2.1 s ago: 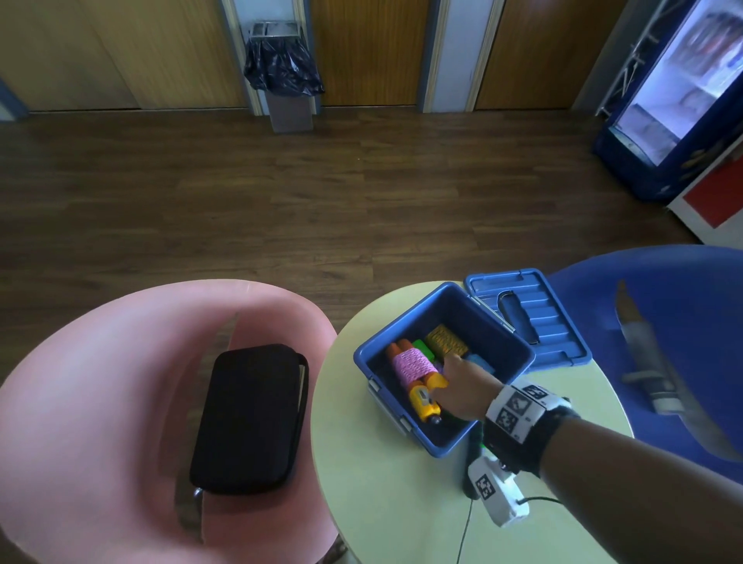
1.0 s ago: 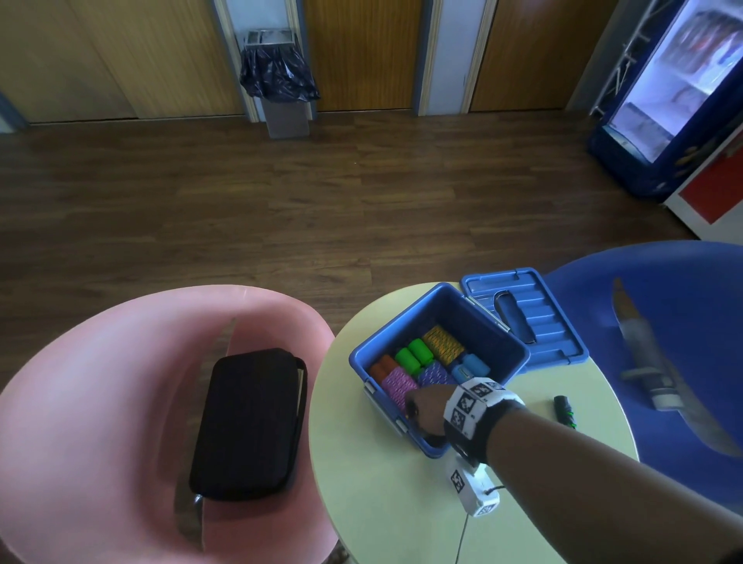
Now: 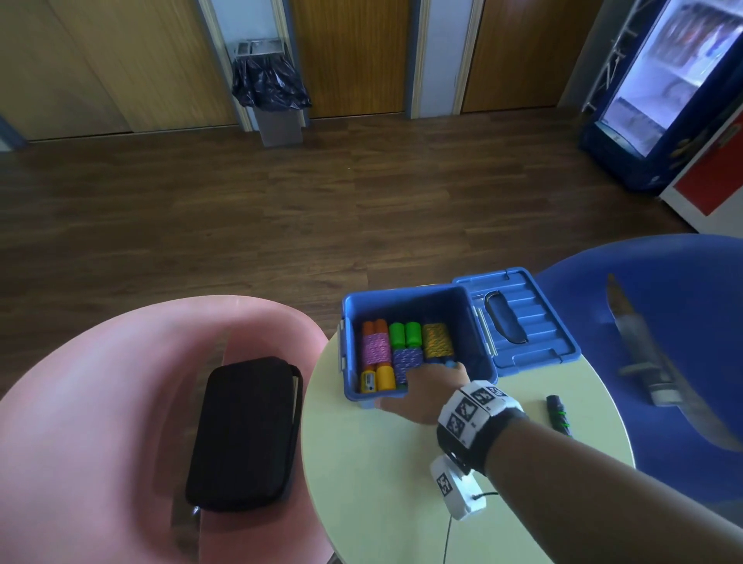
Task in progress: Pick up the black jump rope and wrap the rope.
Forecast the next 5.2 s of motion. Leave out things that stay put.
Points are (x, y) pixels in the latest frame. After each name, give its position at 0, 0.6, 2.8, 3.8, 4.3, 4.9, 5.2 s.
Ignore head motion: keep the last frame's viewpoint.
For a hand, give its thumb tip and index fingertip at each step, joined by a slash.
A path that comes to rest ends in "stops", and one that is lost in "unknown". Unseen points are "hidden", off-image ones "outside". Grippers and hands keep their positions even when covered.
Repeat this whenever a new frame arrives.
black jump rope with green-striped handles: (558, 416) (558, 416) hidden (625, 527) outside outside outside

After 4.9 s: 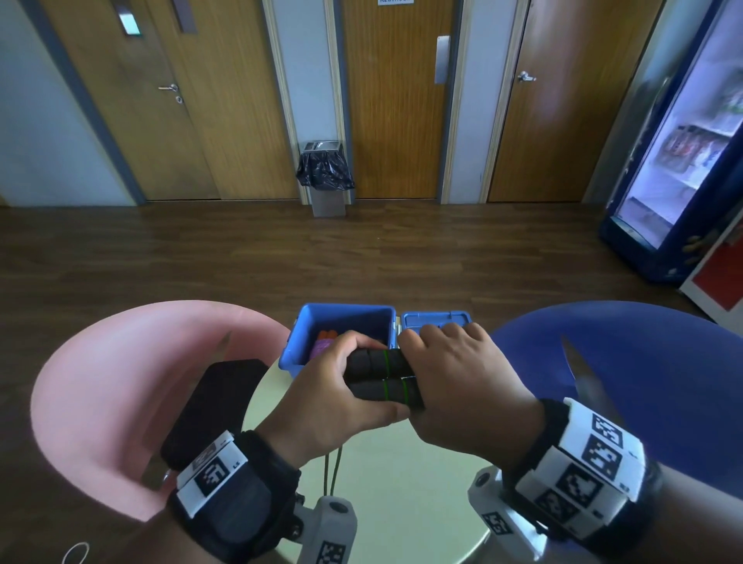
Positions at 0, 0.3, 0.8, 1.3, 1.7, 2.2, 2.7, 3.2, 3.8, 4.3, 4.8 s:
black jump rope with green-striped handles: (389, 378) (386, 378) (383, 372) (405, 359) (412, 354) (478, 318) (474, 314) (478, 319) (403, 395) (387, 365) (403, 381)
left hand: (405, 416)/(387, 357) (403, 416)/(383, 359) (402, 374)/(384, 350) (365, 335)/(380, 354) (374, 324)/(385, 368) (415, 358)/(413, 393) (431, 373)/(422, 411) (425, 387)/(422, 364) (365, 413)/(367, 400) (359, 355)/(359, 352) (364, 336)/(361, 373)
right hand: (412, 400)/(419, 372) (409, 401)/(413, 372) (406, 393)/(406, 370) (428, 380)/(430, 356) (433, 369)/(436, 349) (461, 317)/(454, 309) (465, 315)/(448, 295) (449, 319)/(451, 306) (405, 418)/(432, 409) (397, 391)/(399, 383) (388, 392)/(366, 384)

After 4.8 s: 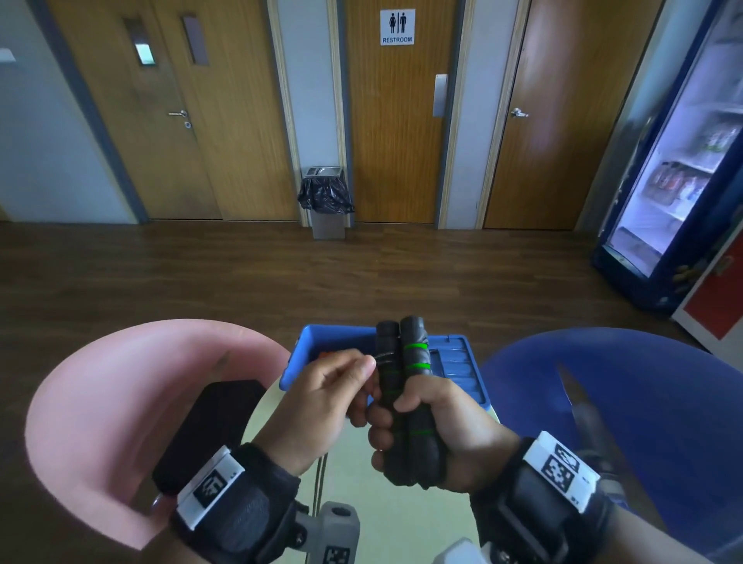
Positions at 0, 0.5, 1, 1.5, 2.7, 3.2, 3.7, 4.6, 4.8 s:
black jump rope with green-striped handles: (409, 401) (427, 413) (419, 405) (411, 401) (435, 400) hidden hidden (390, 367) (377, 355)
left hand: (372, 358)/(368, 393) (396, 382)/(387, 372) (397, 363)/(357, 380) (378, 343)/(374, 375) (381, 353)/(362, 375) unknown
right hand: (395, 412)/(374, 403) (411, 433)/(395, 416) (404, 428)/(381, 409) (395, 421)/(380, 400) (434, 424)/(404, 402) unknown

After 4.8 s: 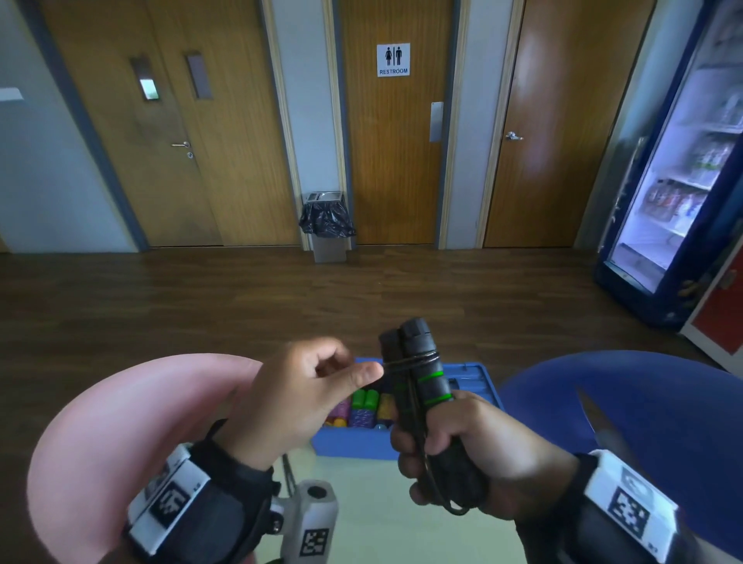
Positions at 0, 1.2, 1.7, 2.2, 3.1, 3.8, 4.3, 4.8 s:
black jump rope with green-striped handles: (431, 413) (241, 380) (229, 370) (218, 361) (242, 377) (220, 364) (206, 355) (235, 385)
left hand: (379, 365)/(352, 373) (204, 337)/(174, 363) unknown
right hand: (428, 454)/(390, 428) (227, 409)/(213, 387) unknown

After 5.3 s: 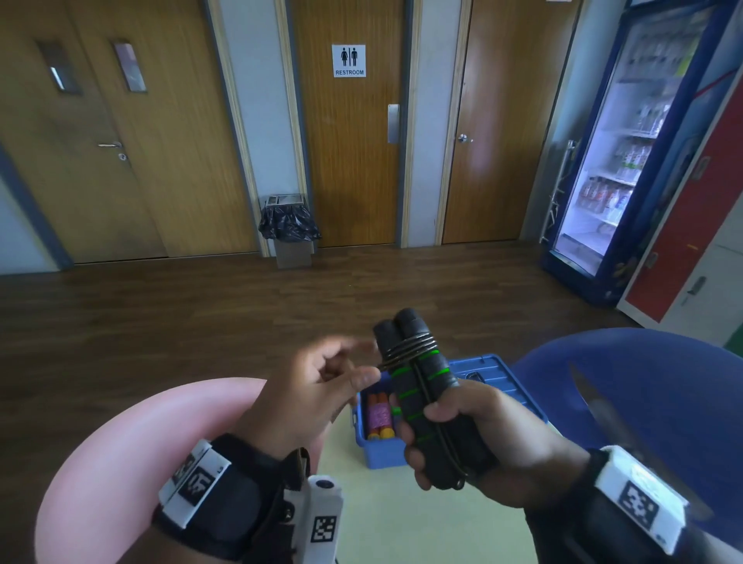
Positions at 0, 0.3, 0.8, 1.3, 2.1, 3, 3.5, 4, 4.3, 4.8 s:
black jump rope with green-striped handles: (430, 398) (428, 398) (416, 402) (393, 384) (416, 403) (409, 390) (413, 395) (429, 397) (418, 410) (393, 382)
left hand: (375, 371)/(380, 357) (382, 373)/(356, 395) (373, 345)/(394, 313) (386, 344)/(366, 319) (396, 370)/(379, 318) (412, 354)/(388, 320) (397, 368)/(384, 313) (370, 378)/(383, 351) (383, 381)/(410, 359) (386, 361)/(383, 368)
right hand: (425, 423)/(389, 409) (426, 428)/(395, 423) (401, 393)/(356, 396) (372, 415)/(375, 390) (415, 431)/(390, 413) (387, 420)/(388, 408) (403, 415)/(382, 416) (410, 384)/(371, 384) (397, 393)/(358, 410) (385, 400)/(389, 398)

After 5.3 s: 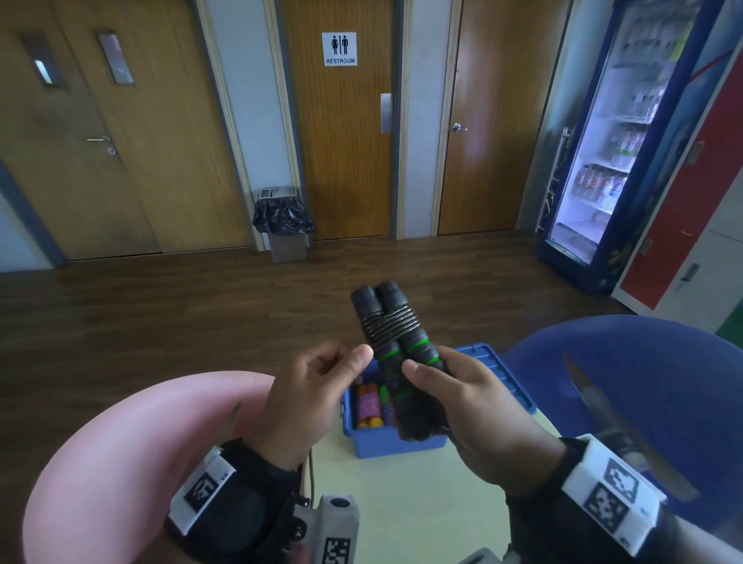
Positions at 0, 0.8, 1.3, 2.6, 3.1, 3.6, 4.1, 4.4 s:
black jump rope with green-striped handles: (402, 359) (581, 328) (632, 344) (669, 355) (598, 366) (636, 350) (653, 337) (660, 340)
left hand: (372, 346)/(354, 382) (553, 319)/(532, 353) (623, 322)/(581, 313) (681, 329)/(590, 298) (605, 338)/(549, 308) (644, 334)/(557, 285) (630, 333)/(585, 312) (674, 322)/(576, 308)
right hand: (406, 364)/(399, 377) (596, 333)/(573, 342) (633, 340)/(617, 361) (657, 331)/(632, 360) (603, 375)/(584, 375) (650, 342)/(613, 357) (655, 326)/(628, 343) (659, 329)/(623, 349)

